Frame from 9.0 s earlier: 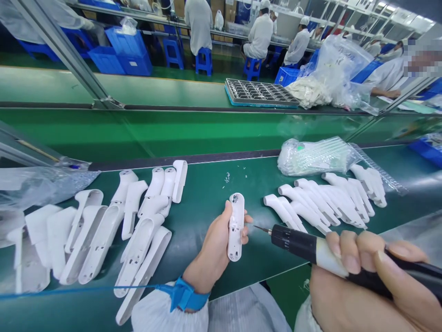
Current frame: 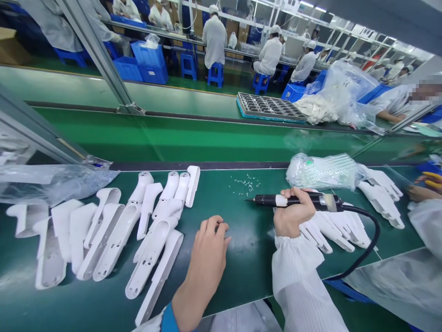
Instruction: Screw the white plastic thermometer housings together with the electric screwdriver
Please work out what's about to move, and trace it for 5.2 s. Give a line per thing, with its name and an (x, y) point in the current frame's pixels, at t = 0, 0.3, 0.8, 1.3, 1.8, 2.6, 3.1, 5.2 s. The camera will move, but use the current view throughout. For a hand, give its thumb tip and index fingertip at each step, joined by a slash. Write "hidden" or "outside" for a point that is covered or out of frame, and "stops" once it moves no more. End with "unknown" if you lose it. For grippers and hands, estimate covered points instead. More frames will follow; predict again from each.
black electric screwdriver: (296, 201) (284, 193) (307, 217) (316, 232) (320, 236) (326, 243) (325, 246) (334, 277)
white plastic thermometer housing: (192, 185) (192, 185) (192, 185) (192, 185) (192, 185) (192, 185) (192, 185) (241, 242)
left hand: (224, 235)/(229, 235) (223, 236)/(229, 233) (233, 221)/(234, 209) (238, 226)/(241, 233) (236, 224)/(239, 237) (242, 214)/(249, 223) (244, 217)/(250, 225) (241, 208)/(252, 229)
right hand: (308, 183)/(300, 187) (294, 175)/(286, 179) (305, 201)/(315, 205) (318, 220)/(325, 219) (324, 227)/(331, 225) (328, 230)/(334, 230) (327, 236)/(337, 236) (339, 270)/(363, 269)

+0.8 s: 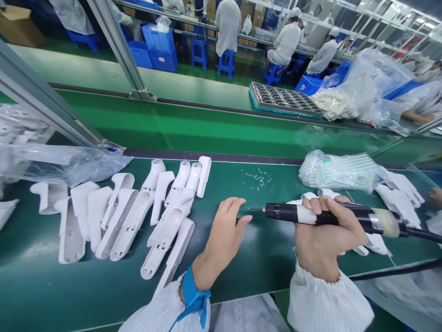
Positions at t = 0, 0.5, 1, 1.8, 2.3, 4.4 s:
black electric screwdriver: (328, 217) (338, 233) (342, 238) (350, 245) (350, 249) (367, 283)
white plastic thermometer housing: (203, 176) (203, 176) (203, 176) (203, 176) (203, 176) (258, 236)
left hand: (245, 214)/(246, 202) (250, 219)/(253, 227) (248, 217)/(251, 230) (257, 208)/(262, 218) (259, 211)/(263, 219) (255, 201)/(265, 224)
right hand: (328, 200)/(338, 205) (343, 221)/(349, 220) (348, 229)/(355, 227) (355, 233)/(360, 233) (354, 238)/(364, 239) (372, 276)/(406, 279)

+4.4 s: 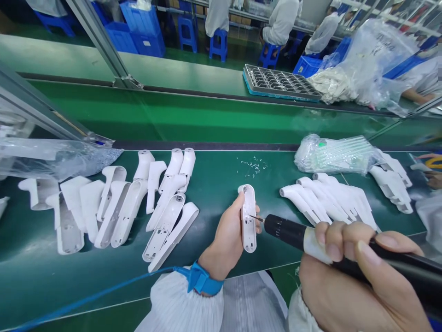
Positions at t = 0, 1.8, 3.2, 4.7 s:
black electric screwdriver: (349, 254) (406, 242) (346, 220) (346, 254)
white plastic thermometer housing: (249, 219) (297, 197) stops
white plastic thermometer housing: (164, 228) (164, 228) (164, 228) (237, 218)
left hand: (248, 187)/(258, 207) (289, 213)/(294, 212) (258, 202)/(261, 209) (235, 185)/(248, 200)
right hand: (355, 247)/(385, 247) (440, 241)/outside (345, 206)/(356, 208) (370, 259)/(409, 260)

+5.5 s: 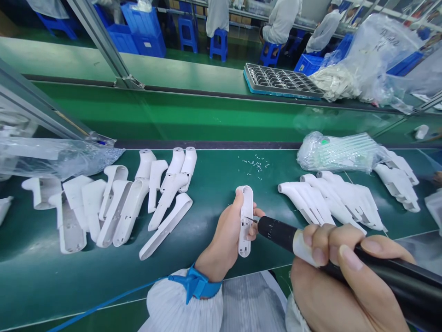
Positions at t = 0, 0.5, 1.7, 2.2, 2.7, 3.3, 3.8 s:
black electric screwdriver: (342, 258) (341, 261) (346, 207) (362, 224) (359, 227) (358, 241) (348, 251)
white plastic thermometer housing: (245, 221) (247, 220) (227, 190) (227, 190) (227, 190) (231, 196) (245, 219)
left hand: (244, 187)/(257, 205) (246, 185)/(257, 207) (252, 202)/(255, 194) (265, 203)/(262, 213) (263, 202)/(256, 210) (231, 199)/(233, 201) (244, 189)/(257, 206)
right hand: (342, 250)/(374, 253) (328, 249)/(367, 259) (346, 195)/(355, 197) (365, 210)/(373, 211) (361, 212)/(367, 212) (378, 237)/(394, 232) (342, 240)/(365, 239)

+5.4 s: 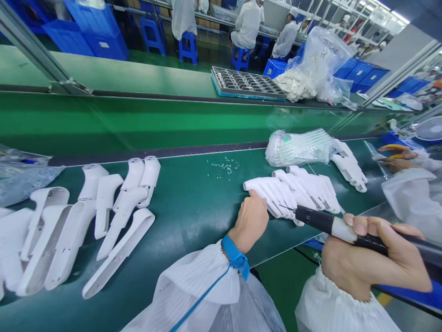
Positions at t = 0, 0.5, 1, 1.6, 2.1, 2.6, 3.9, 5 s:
black electric screwdriver: (366, 238) (282, 187) (300, 205) (304, 223) (311, 227) hidden (294, 266) (265, 174)
white plastic thermometer housing: (264, 196) (247, 200) (247, 200) (247, 200) (247, 200) (247, 200) (247, 200) hidden
white plastic thermometer housing: (120, 221) (120, 221) (120, 221) (120, 221) (127, 195) (208, 232) (221, 234) (191, 210)
left hand: (263, 201)/(260, 202) (211, 227)/(214, 238) (220, 212)/(221, 201) (220, 215)/(221, 214) (137, 194)/(132, 203) (216, 197)/(219, 211) (220, 194)/(229, 220) (192, 213)/(188, 200)
right hand: (377, 229)/(385, 233) (274, 172)/(282, 177) (299, 193)/(307, 194) (305, 213)/(312, 211) (331, 222)/(330, 216) unknown

